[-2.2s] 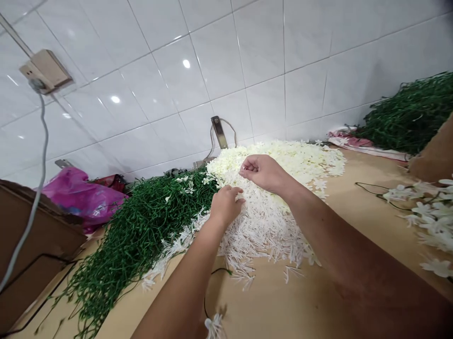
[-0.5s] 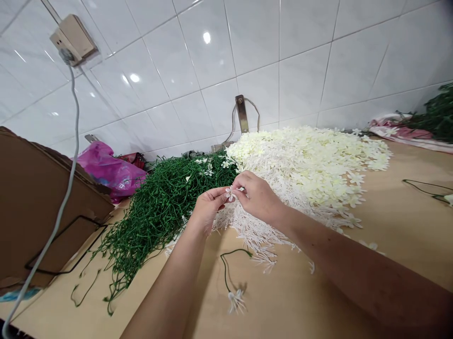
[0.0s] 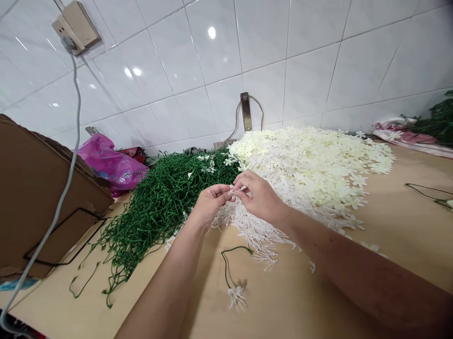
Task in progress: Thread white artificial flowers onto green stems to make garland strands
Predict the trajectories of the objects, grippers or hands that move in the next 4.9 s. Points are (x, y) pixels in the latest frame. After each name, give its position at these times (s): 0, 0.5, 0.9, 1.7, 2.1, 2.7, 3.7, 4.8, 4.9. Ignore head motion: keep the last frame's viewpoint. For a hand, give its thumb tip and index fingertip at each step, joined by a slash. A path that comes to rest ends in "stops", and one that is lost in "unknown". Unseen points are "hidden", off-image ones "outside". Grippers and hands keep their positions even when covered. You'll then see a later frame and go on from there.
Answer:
green stem with white flower: (226, 263) (226, 263) (226, 263) (217, 240) (215, 242) (212, 248) (216, 238) (211, 243) (207, 245)
white artificial flower: (232, 193) (231, 189) (230, 193) (226, 207) (226, 210) (221, 216) (223, 213) stops
left hand: (236, 192)/(234, 190) (232, 190)/(229, 193) (235, 206)/(232, 211) (221, 214)/(220, 214) (223, 215)/(221, 218) (223, 219)/(220, 223) (220, 215)/(222, 225) (224, 210)/(221, 225) (222, 210)/(222, 227)
right hand: (237, 191)/(235, 194) (229, 193)/(235, 187) (229, 196)/(236, 193) (227, 206)/(232, 205) (224, 210)/(231, 209) (222, 217)/(226, 214) (222, 214)/(226, 213) (221, 213)/(225, 210) (221, 211)/(225, 209)

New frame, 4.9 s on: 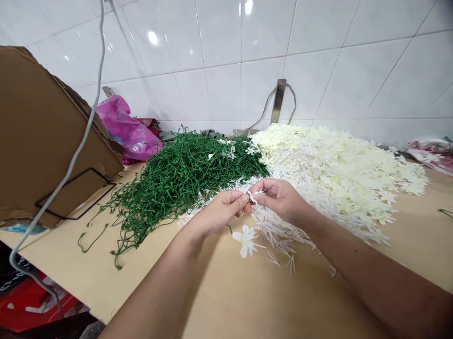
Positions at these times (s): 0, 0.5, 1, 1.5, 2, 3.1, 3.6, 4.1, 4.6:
green stem with white flower: (230, 229) (239, 228) (237, 228) (387, 184) hidden hidden hidden hidden hidden
white artificial flower: (251, 197) (249, 198) (245, 210) (447, 174) hidden hidden hidden hidden hidden
green forked stem: hidden hidden hidden hidden hidden hidden hidden (231, 189) (220, 244)
left hand: (256, 196)/(249, 214) (252, 197)/(245, 211) (254, 206)/(240, 217) (267, 208)/(262, 222) (260, 212)/(258, 223) (241, 196)/(242, 199) (243, 200)/(262, 197) (237, 185)/(241, 185) (258, 233)/(245, 238)
right hand: (252, 197)/(255, 196) (248, 200)/(254, 199) (249, 208)/(252, 209) (441, 186)/(444, 193) unknown

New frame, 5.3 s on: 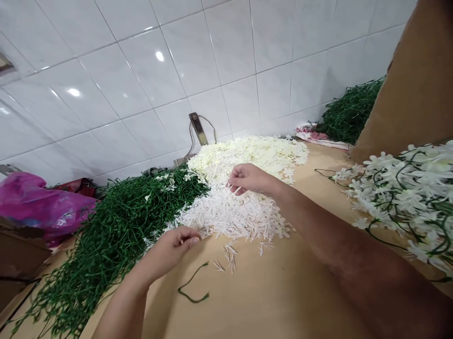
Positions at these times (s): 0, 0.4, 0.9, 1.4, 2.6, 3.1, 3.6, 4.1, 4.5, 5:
white artificial flower: hidden hidden hidden hidden (210, 193) (209, 197) (207, 198) (213, 251) (213, 251) (200, 218)
white plastic stamen: (233, 186) (233, 174) (240, 165) (260, 143) (221, 191) (222, 194) (219, 196) (220, 198) (223, 195) (211, 206)
left hand: (201, 240)/(202, 244) (236, 180)/(236, 183) (240, 165)/(240, 175) (259, 185)/(260, 184) (210, 200)/(210, 198) (212, 200)/(211, 199) (212, 201)/(209, 202) (214, 199)/(213, 201) (211, 242)/(212, 241) (207, 227)/(207, 228)
right hand: (229, 182)/(233, 184) (231, 172)/(232, 167) (238, 166)/(239, 166) (253, 146)/(254, 150) (218, 193)/(217, 195) (217, 198)/(216, 201) (215, 199)/(214, 202) (216, 198)/(216, 201) (216, 198)/(217, 201) (206, 210)/(206, 212)

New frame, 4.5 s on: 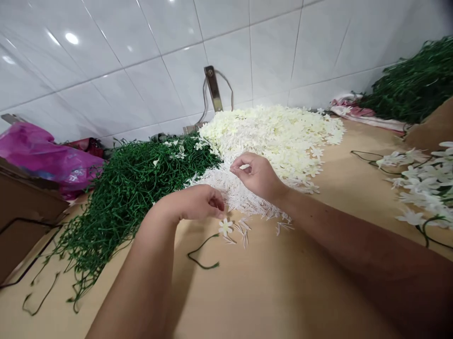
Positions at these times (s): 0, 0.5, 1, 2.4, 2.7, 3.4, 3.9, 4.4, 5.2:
white artificial flower: (226, 226) (215, 190) (220, 180) (223, 180) (223, 176) (222, 172) (221, 175) (223, 175) (226, 175)
white plastic stamen: (241, 168) (228, 178) (234, 175) (229, 180) (229, 176) (231, 173) hidden hidden hidden
left hand: (225, 217)/(225, 216) (221, 200)/(220, 202) (223, 182)/(218, 185) (225, 179)/(223, 180) (225, 179)/(223, 177) (225, 174)/(222, 178) (225, 177)/(222, 181) (228, 177)/(225, 181) (229, 173)/(226, 176)
right hand: (234, 170)/(234, 174) (222, 183)/(222, 184) (229, 179)/(229, 181) (229, 180)/(228, 184) (226, 178)/(229, 179) (221, 179)/(231, 175) (220, 183)/(225, 173) (225, 173)/(232, 173) (227, 174)/(234, 170)

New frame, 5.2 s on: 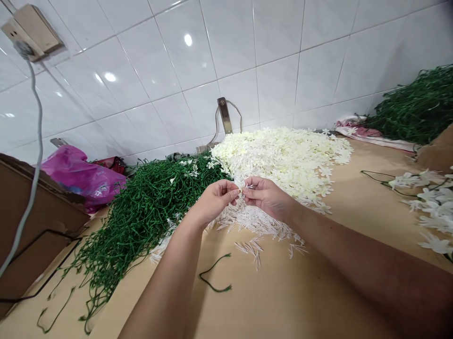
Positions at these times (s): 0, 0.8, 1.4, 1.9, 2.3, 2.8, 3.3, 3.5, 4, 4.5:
green forked stem: (200, 275) (213, 287) (209, 243) (209, 248) (212, 253) stops
white artificial flower: (240, 194) (225, 234) (225, 221) (223, 225) (222, 231) (224, 235) (226, 226) (226, 223) (225, 227) (224, 227)
white plastic stamen: hidden (231, 225) (231, 215) (229, 219) (228, 228) (230, 231) (231, 221) stops
left hand: (241, 192)/(238, 194) (220, 256)/(220, 258) (226, 226)/(222, 228) (225, 227)/(220, 232) (222, 232)/(221, 237) (224, 234)/(222, 239) (225, 225)/(225, 228) (223, 223)/(223, 233) (219, 226)/(222, 232) (222, 225)/(222, 238)
right hand: (240, 192)/(246, 189) (225, 233)/(228, 228) (226, 220)/(231, 219) (223, 226)/(230, 225) (224, 233)/(229, 231) (227, 236)/(230, 236) (224, 230)/(231, 226) (226, 224)/(231, 222) (225, 226)/(227, 223) (222, 227)/(228, 225)

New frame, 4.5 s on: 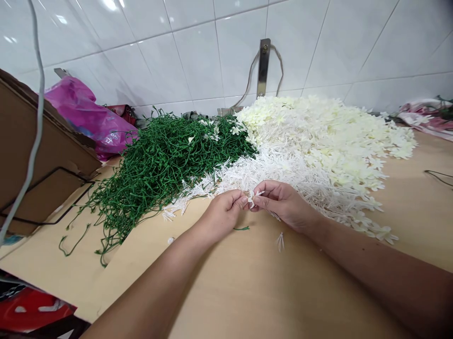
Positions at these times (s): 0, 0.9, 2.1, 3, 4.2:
green forked stem: (239, 228) (237, 230) (238, 227) (235, 239) hidden
white artificial flower: (251, 200) (253, 204) (249, 203) (248, 209) hidden
left hand: (247, 198)/(246, 211) (255, 204)/(252, 217) (257, 202)/(251, 216) (245, 217)/(236, 224) (323, 163)/(317, 157)
right hand: (252, 200)/(256, 198) (253, 208)/(255, 207) (248, 206)/(255, 206) (277, 219)/(281, 218) unknown

